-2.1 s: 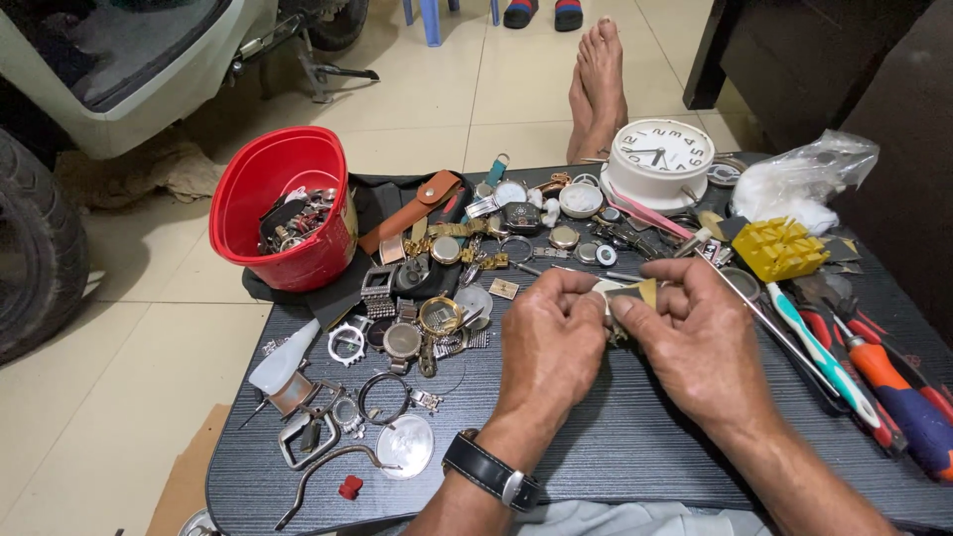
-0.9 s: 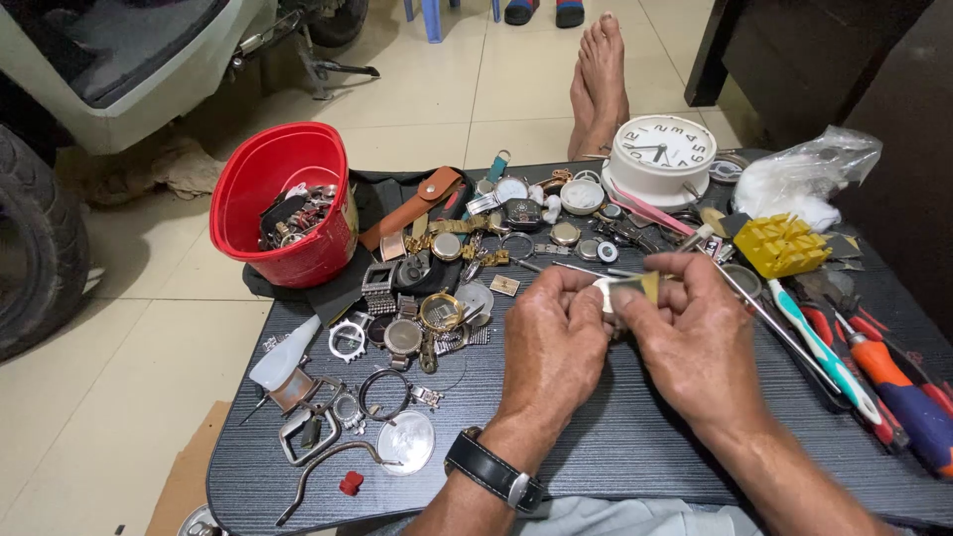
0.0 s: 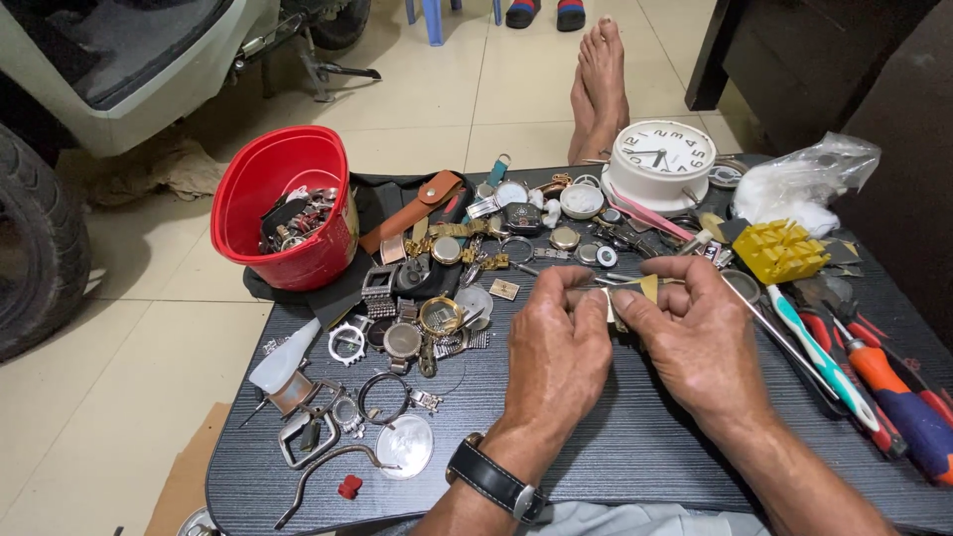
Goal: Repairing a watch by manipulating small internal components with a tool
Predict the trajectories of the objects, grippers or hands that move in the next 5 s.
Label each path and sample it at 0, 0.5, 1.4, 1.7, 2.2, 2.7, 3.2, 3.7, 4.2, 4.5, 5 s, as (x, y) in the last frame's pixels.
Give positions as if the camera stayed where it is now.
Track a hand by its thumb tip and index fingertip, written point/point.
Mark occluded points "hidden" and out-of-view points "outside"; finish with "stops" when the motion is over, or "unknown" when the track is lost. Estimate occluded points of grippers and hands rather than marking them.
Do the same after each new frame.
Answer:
left hand: (593, 300)/(587, 280) (587, 303)/(576, 271) (601, 316)/(592, 275) (593, 308)/(586, 273) (611, 322)/(595, 271) (589, 306)/(578, 272) (588, 303)/(576, 267) (601, 307)/(592, 276) (589, 305)/(580, 271) (593, 310)/(578, 270) (597, 308)/(581, 271)

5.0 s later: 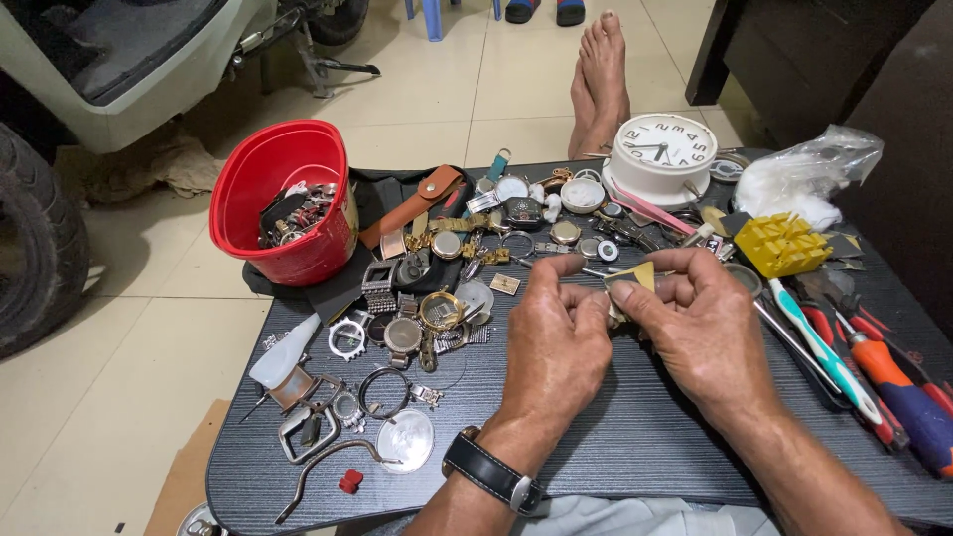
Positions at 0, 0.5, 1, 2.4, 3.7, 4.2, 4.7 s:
small piece of yellow-backed sandpaper: (633, 278) (631, 288) (631, 282) (617, 295) (614, 303) stops
left hand: (598, 301)/(581, 264) (588, 299)/(568, 262) (588, 301)/(568, 261) (597, 308)/(587, 255) (596, 307)/(589, 262) (594, 303)/(576, 257) (582, 304)/(560, 258)
right hand: (622, 297)/(647, 266) (621, 312)/(640, 274) (621, 304)/(624, 291) (629, 300)/(630, 284) (626, 293)/(629, 271) (626, 290)/(639, 283) (625, 302)/(636, 293)

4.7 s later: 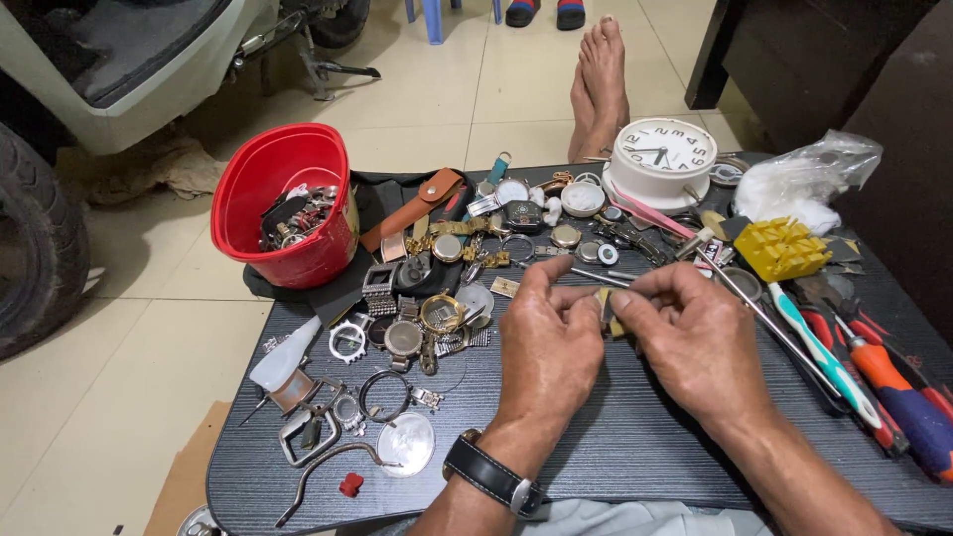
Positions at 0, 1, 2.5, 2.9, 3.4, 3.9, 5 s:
small piece of yellow-backed sandpaper: (610, 311) (605, 309) (611, 298) (618, 297) (616, 289) (620, 296) (615, 301)
left hand: (581, 307)/(559, 262) (581, 309)/(563, 257) (583, 292)/(601, 288) (595, 303)/(615, 300) (602, 302)/(619, 300) (584, 294)/(604, 291) (592, 300)/(612, 298)
right hand: (623, 306)/(634, 297) (618, 302)/(632, 291) (620, 307)/(635, 292) (626, 287)/(639, 279) stops

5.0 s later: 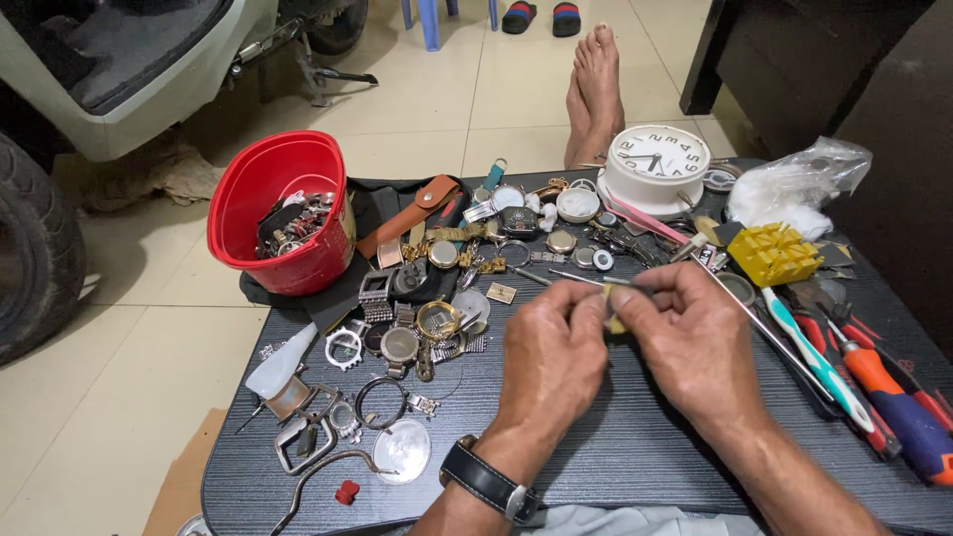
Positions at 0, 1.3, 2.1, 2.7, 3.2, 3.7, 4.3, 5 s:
small piece of yellow-backed sandpaper: (612, 307) (615, 306) (630, 297) (620, 292) (614, 299) (633, 288) (617, 295) (621, 289)
left hand: (589, 305)/(609, 303) (587, 302)/(597, 304) (593, 305)/(594, 288) (593, 303)/(600, 291) (591, 314)/(587, 278) (611, 316)/(606, 294) (593, 308)/(602, 302) (609, 314)/(603, 295)
right hand: (619, 298)/(636, 286) (623, 302)/(631, 295) (627, 310)/(637, 280) (633, 306)/(645, 278) (625, 306)/(638, 283) (644, 293)/(655, 274) (628, 305)/(637, 289) (631, 304)/(637, 286)

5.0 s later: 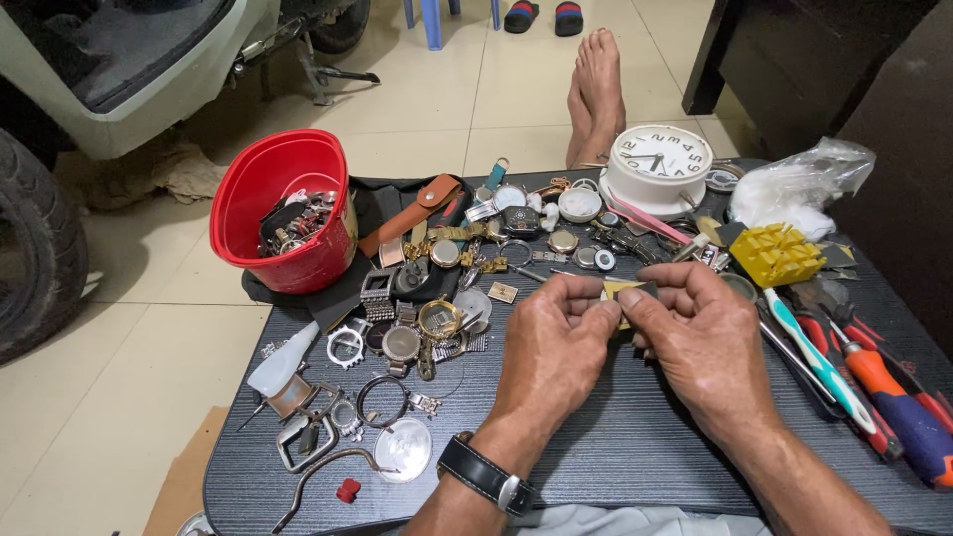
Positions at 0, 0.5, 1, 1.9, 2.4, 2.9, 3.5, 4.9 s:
small silver metal watch case part: (612, 322) (613, 323) (610, 324) (610, 309) (612, 318) (613, 316) hidden (608, 299)
left hand: (609, 314)/(604, 295) (602, 314)/(610, 313) (593, 304)/(596, 297) (593, 308)/(600, 311) (593, 301)/(604, 297) (598, 302)/(594, 281) (595, 302)/(582, 271) (602, 312)/(606, 295)
right hand: (631, 304)/(638, 286) (631, 306)/(639, 287) (625, 313)/(636, 288) (629, 298)/(638, 282) (621, 303)/(637, 285) (625, 305)/(629, 285) (626, 301)/(636, 280) (634, 292)/(649, 269)

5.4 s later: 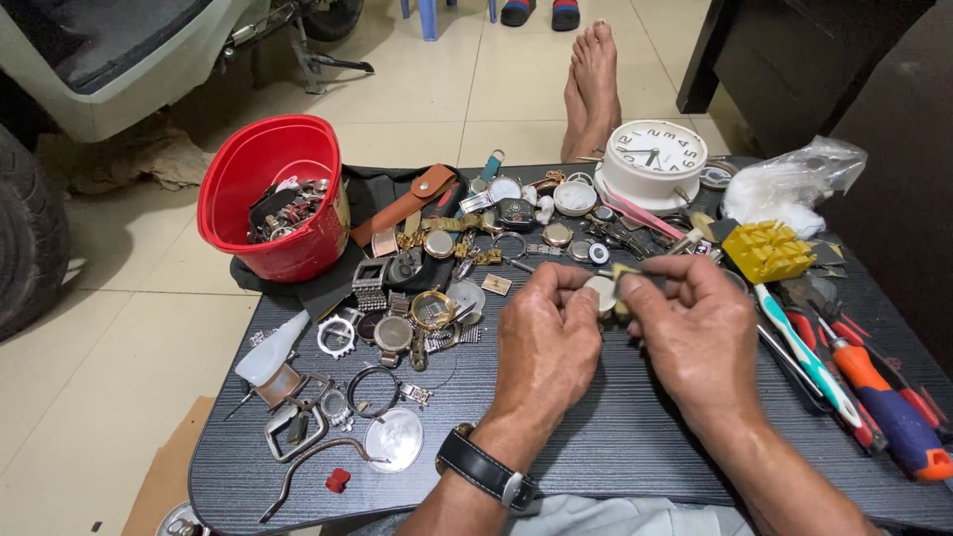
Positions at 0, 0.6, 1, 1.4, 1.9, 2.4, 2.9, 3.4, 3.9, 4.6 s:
small piece of yellow-backed sandpaper: (624, 278) (620, 279) (601, 293) (602, 296) (614, 288) (606, 299) (607, 296) (613, 293) (631, 277) (620, 286)
left hand: (580, 296)/(590, 282) (581, 296)/(592, 282) (581, 299)/(577, 261) (583, 302)/(579, 259) (583, 300)/(582, 272) (583, 299)/(576, 257) (586, 302)/(583, 262) (580, 299)/(602, 282) (589, 288)/(595, 296) (596, 296)/(604, 304)
right hand: (633, 282)/(644, 265) (623, 288)/(645, 268) (604, 297)/(616, 274) (605, 300)/(611, 280) (624, 288)/(636, 268) (617, 302)/(632, 279) (616, 303)/(632, 281) (622, 290)/(634, 271) (632, 295)/(640, 270) (626, 295)/(631, 280)

